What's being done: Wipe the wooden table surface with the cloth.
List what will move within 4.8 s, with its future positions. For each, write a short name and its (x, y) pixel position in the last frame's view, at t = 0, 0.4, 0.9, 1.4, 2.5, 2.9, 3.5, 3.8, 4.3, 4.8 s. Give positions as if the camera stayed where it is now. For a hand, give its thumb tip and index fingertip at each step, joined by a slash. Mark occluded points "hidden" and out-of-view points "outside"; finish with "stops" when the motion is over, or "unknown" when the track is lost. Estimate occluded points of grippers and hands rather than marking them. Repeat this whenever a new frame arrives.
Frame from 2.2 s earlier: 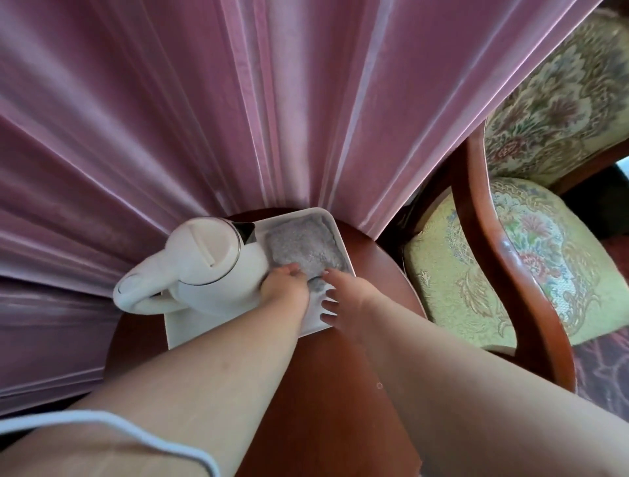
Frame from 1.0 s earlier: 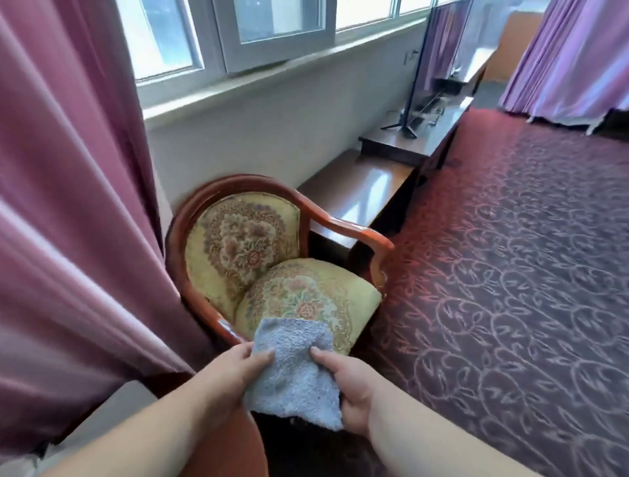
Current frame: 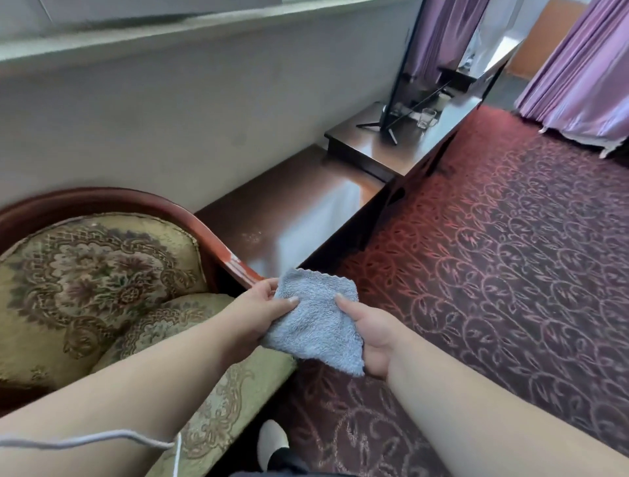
small gray cloth: (316, 321) (331, 248) (318, 226) (277, 224) (287, 249) (230, 235) (311, 222) (288, 255) (302, 235) (242, 244)
left hand: (299, 300)/(299, 290) (318, 233)/(312, 230) (288, 234)/(274, 240) (257, 262)/(238, 265) (261, 259)/(238, 266) (261, 255)/(235, 264) (257, 259)/(236, 264) (256, 263)/(238, 264) (255, 260)/(238, 264) (249, 275)/(237, 286)
right hand: (334, 300)/(313, 314) (338, 232)/(323, 246) (319, 216)/(312, 222) (280, 238)/(271, 229) (296, 256)/(283, 262) (226, 250)/(211, 240) (311, 225)/(305, 225) (284, 264)/(273, 256) (294, 245)/(288, 233) (237, 257)/(224, 247)

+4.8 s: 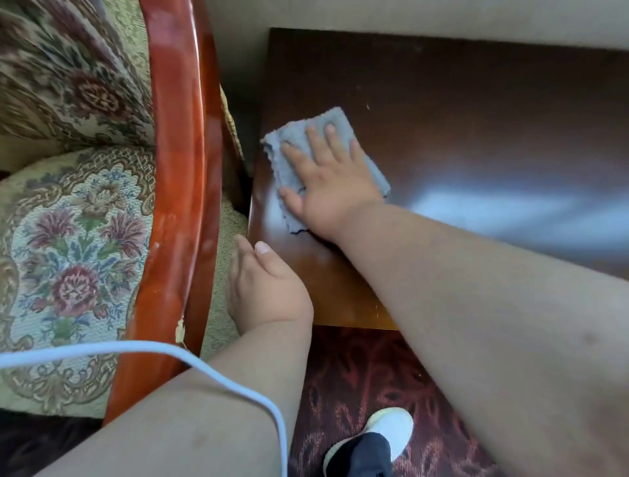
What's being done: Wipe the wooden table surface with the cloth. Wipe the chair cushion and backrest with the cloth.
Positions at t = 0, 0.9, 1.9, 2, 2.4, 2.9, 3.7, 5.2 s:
small gray cloth: (322, 167) (403, 106) (287, 178) (287, 208) (477, 172) (380, 285) outside (102, 219)
left hand: (257, 247)/(233, 238) (282, 264)/(249, 233) (284, 265)/(251, 237) (283, 267)/(253, 242) (282, 266)/(249, 236) (283, 261)/(247, 234) (401, 460)/(368, 363) (17, 265)/(13, 231)
right hand: (284, 186)/(289, 144) (368, 118)/(378, 80) (255, 202)/(244, 170) (274, 238)/(255, 209) (448, 198)/(445, 155) (359, 314)/(349, 265) unknown

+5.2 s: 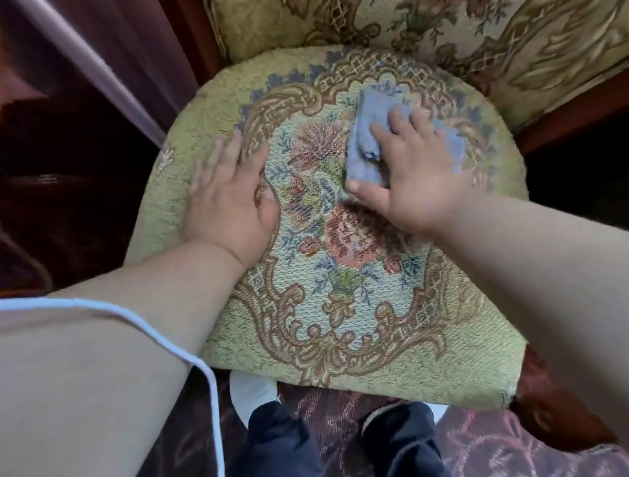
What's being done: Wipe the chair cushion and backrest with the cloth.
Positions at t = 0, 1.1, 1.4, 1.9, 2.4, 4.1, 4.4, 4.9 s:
small gray cloth: (398, 143) (397, 81) (331, 260) (378, 120) (353, 212) (358, 139) (373, 116) outside
left hand: (267, 190)/(262, 143) (270, 197)/(281, 151) (270, 198)/(280, 151) (271, 196)/(277, 149) (271, 197)/(278, 152) (326, 81)/(331, 16) outside outside
right hand: (358, 172)/(374, 136) (388, 95)/(407, 67) (316, 285)/(308, 234) (370, 130)/(381, 87) (336, 281)/(316, 228) (342, 185)/(336, 152) (351, 167)/(348, 128) outside

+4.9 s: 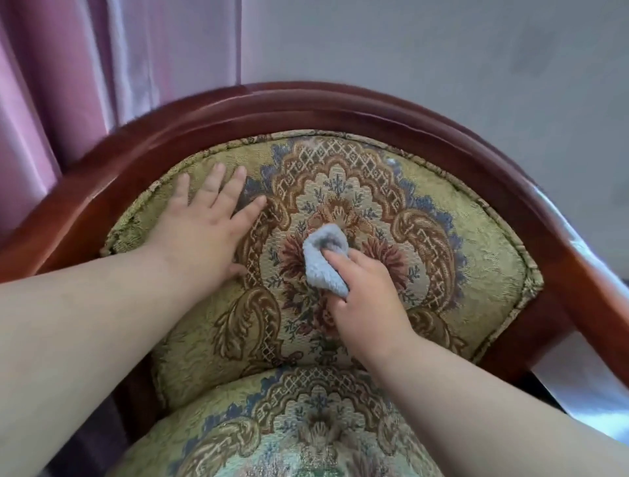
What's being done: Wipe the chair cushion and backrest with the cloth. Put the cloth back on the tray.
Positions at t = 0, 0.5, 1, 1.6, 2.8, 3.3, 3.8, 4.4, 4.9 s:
small gray cloth: (327, 259) (389, 164) (374, 150) (402, 163) (353, 228) (364, 159) (362, 124) (289, 243) (336, 162)
left hand: (255, 266)/(262, 186) (252, 250)/(252, 170) (250, 243)/(233, 157) (257, 244)/(227, 157) (256, 244)/(226, 160) (254, 243)/(229, 163) (254, 246)/(231, 165) (277, 239)/(251, 176) (303, 128)/(329, 147)
right hand: (332, 293)/(324, 247) (369, 200)/(373, 141) (385, 196)/(364, 132) (392, 205)/(393, 150) (367, 278)/(338, 223) (347, 219)/(343, 157) (363, 177)/(352, 112) (292, 278)/(275, 226) (429, 77)/(376, 149)

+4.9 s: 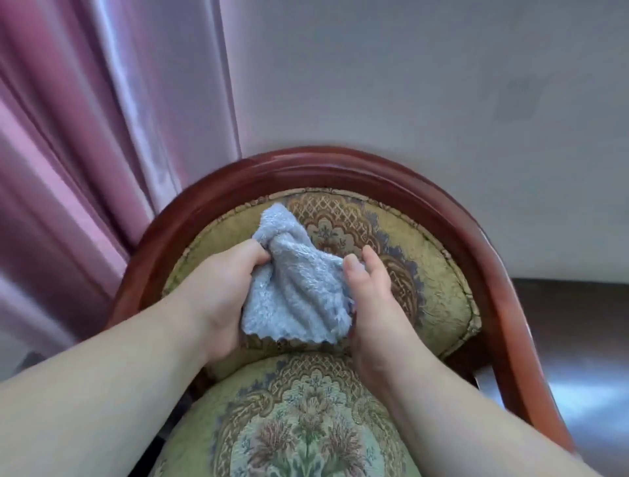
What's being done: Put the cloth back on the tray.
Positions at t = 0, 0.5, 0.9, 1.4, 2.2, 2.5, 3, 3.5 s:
small gray cloth: (295, 283) hidden hidden hidden hidden outside outside outside

